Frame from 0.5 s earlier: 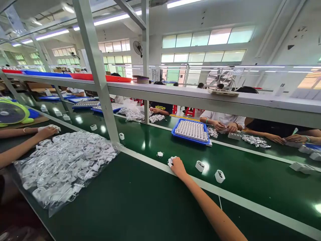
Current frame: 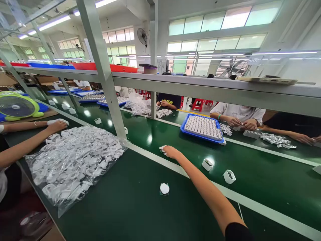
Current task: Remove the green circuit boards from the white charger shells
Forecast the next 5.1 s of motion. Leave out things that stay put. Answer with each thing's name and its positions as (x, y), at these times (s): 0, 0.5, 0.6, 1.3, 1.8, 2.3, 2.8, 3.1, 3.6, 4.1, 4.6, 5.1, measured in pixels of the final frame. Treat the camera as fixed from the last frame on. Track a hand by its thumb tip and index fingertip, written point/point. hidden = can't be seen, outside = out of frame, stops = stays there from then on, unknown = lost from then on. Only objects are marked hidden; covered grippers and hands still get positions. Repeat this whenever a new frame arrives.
green circuit board with white pad: (163, 149) (178, 166) (182, 171) (240, 238) outside outside (204, 239) (200, 217) (209, 207) (214, 218) (188, 200) (199, 215)
right hand: (160, 155)/(160, 150) (218, 226)/(212, 222) outside unknown

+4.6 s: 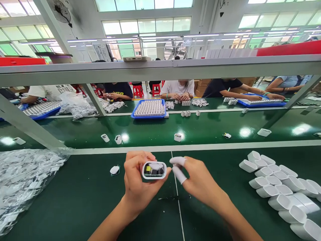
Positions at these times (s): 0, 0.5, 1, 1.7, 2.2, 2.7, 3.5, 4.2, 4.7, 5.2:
green circuit board with white pad: (154, 170) (158, 176) (158, 184) (158, 186) (158, 186) (162, 188) (165, 191) (166, 192) (164, 173) (172, 176)
white charger shell: (154, 170) (157, 176) (158, 184) (158, 185) (158, 186) (162, 187) (165, 191) (166, 192) (164, 173) (171, 177)
black tweezers: (169, 198) (185, 172) (179, 170) (180, 169) (181, 169) (179, 171) (185, 174) (188, 176) hidden hidden
left hand: (167, 166)/(152, 160) (169, 173)/(153, 168) (168, 172)/(159, 170) (168, 171)/(159, 171) (170, 171)/(159, 171) (174, 176)/(164, 172) (175, 181)/(167, 175) (173, 182)/(167, 177) (167, 174)/(158, 156) (167, 180)/(168, 166)
right hand: (177, 172)/(170, 170) (189, 174)/(186, 176) (198, 175)/(191, 176) (200, 177)/(192, 176) (203, 178)/(193, 178) (200, 178)/(189, 177) (203, 177)/(194, 179) (200, 173)/(194, 170) (177, 185)/(172, 176) (175, 179)/(169, 173)

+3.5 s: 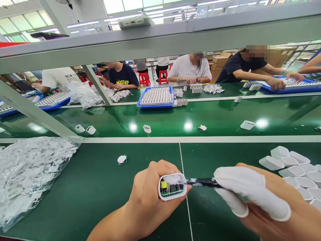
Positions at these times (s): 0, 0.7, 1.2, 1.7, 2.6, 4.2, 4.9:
green circuit board with white pad: (173, 187) (173, 185) (173, 162) (181, 166) (178, 161) hidden (169, 132)
white charger shell: (173, 187) (173, 185) (173, 163) (180, 166) (178, 161) (198, 185) (169, 133)
black tweezers: (203, 182) (208, 188) hidden hidden hidden hidden (187, 202)
left hand: (186, 181)/(176, 176) (182, 182)/(176, 178) (175, 172)/(165, 152) (175, 179)/(177, 166) (176, 172)/(177, 152) (192, 206)/(192, 182) (182, 134)/(179, 130)
right hand: (224, 182)/(211, 184) (219, 175)/(211, 173) (186, 181)/(180, 171) (186, 180)/(178, 176) (183, 173)/(173, 168) (193, 178)/(177, 169) (213, 174)/(207, 166)

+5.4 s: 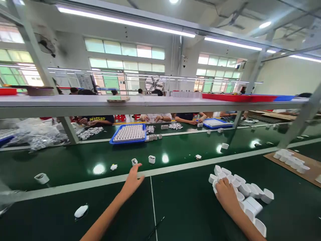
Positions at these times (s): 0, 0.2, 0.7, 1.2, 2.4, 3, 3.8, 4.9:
white charger shell: (217, 185) (165, 201) (128, 217) (125, 216) (143, 215) (141, 215) (143, 192) (145, 189)
green circuit board with white pad: (114, 167) (114, 167) (95, 169) (131, 196) (143, 200) (143, 208) (143, 191) (147, 188)
right hand: (218, 189)/(213, 193) (173, 203)/(171, 208) (97, 173)/(98, 168) (141, 196)/(137, 195) (146, 235)/(144, 206) (144, 235)/(143, 205) (139, 202)/(143, 173) (150, 184)/(143, 194)

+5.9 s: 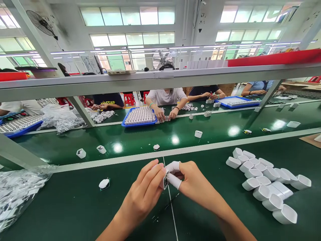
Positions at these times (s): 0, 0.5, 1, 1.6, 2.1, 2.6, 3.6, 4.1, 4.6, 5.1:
white charger shell: (164, 179) (166, 145) (156, 145) stops
green circuit board with white pad: (165, 181) (166, 145) (156, 143) stops
white charger shell: (251, 184) (251, 184) (267, 192) (150, 190) (129, 187) (129, 183) (155, 184) (173, 189) (154, 191) (152, 191)
green circuit board with white pad: (156, 147) (156, 147) (156, 147) (156, 147) (123, 154) (140, 183) (178, 196) (169, 167) (154, 195) (148, 196)
left hand: (160, 179)/(167, 171) (172, 142)/(169, 137) (168, 150)/(166, 145) (154, 198)/(156, 193) (136, 189)/(136, 183) (134, 186)/(130, 176) (166, 189)/(159, 169) (179, 197)/(176, 171) (163, 195)/(155, 176) (160, 195)/(153, 177)
right hand: (167, 175)/(165, 185) (235, 214)/(244, 227) (270, 195)/(266, 200) (148, 182)/(151, 184) (132, 157)/(132, 153) (157, 182)/(151, 178) (191, 197)/(181, 171) (184, 174)/(181, 164) (162, 216)/(159, 226) (155, 224)/(153, 226)

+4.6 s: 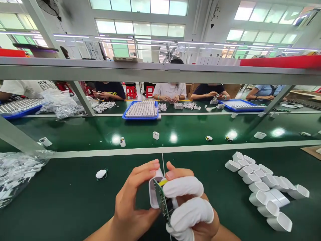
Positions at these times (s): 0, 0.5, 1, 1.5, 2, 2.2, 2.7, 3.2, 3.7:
white charger shell: (156, 189) (154, 190) (152, 189) (151, 180) (155, 180) (149, 179) (149, 181) (149, 182) (146, 187)
green circuit board with white pad: (164, 200) (158, 201) (155, 196) (151, 182) (157, 180) (156, 178) (157, 182) (156, 184) (152, 192)
left hand: (162, 193)/(157, 174) (160, 193)/(155, 174) (158, 191)/(156, 173) (159, 180)/(151, 164) (161, 181)/(152, 173) (159, 174)/(148, 166) (151, 177)/(144, 172) (149, 175)/(144, 173) (148, 175)/(141, 180)
right hand: (162, 216)/(160, 228) (155, 223)/(155, 228) (157, 212)/(157, 221) (151, 198)/(154, 173) (145, 192)/(144, 161) (145, 193)/(149, 159) (146, 188)/(144, 171) (144, 190)/(145, 170) (140, 198)/(145, 178)

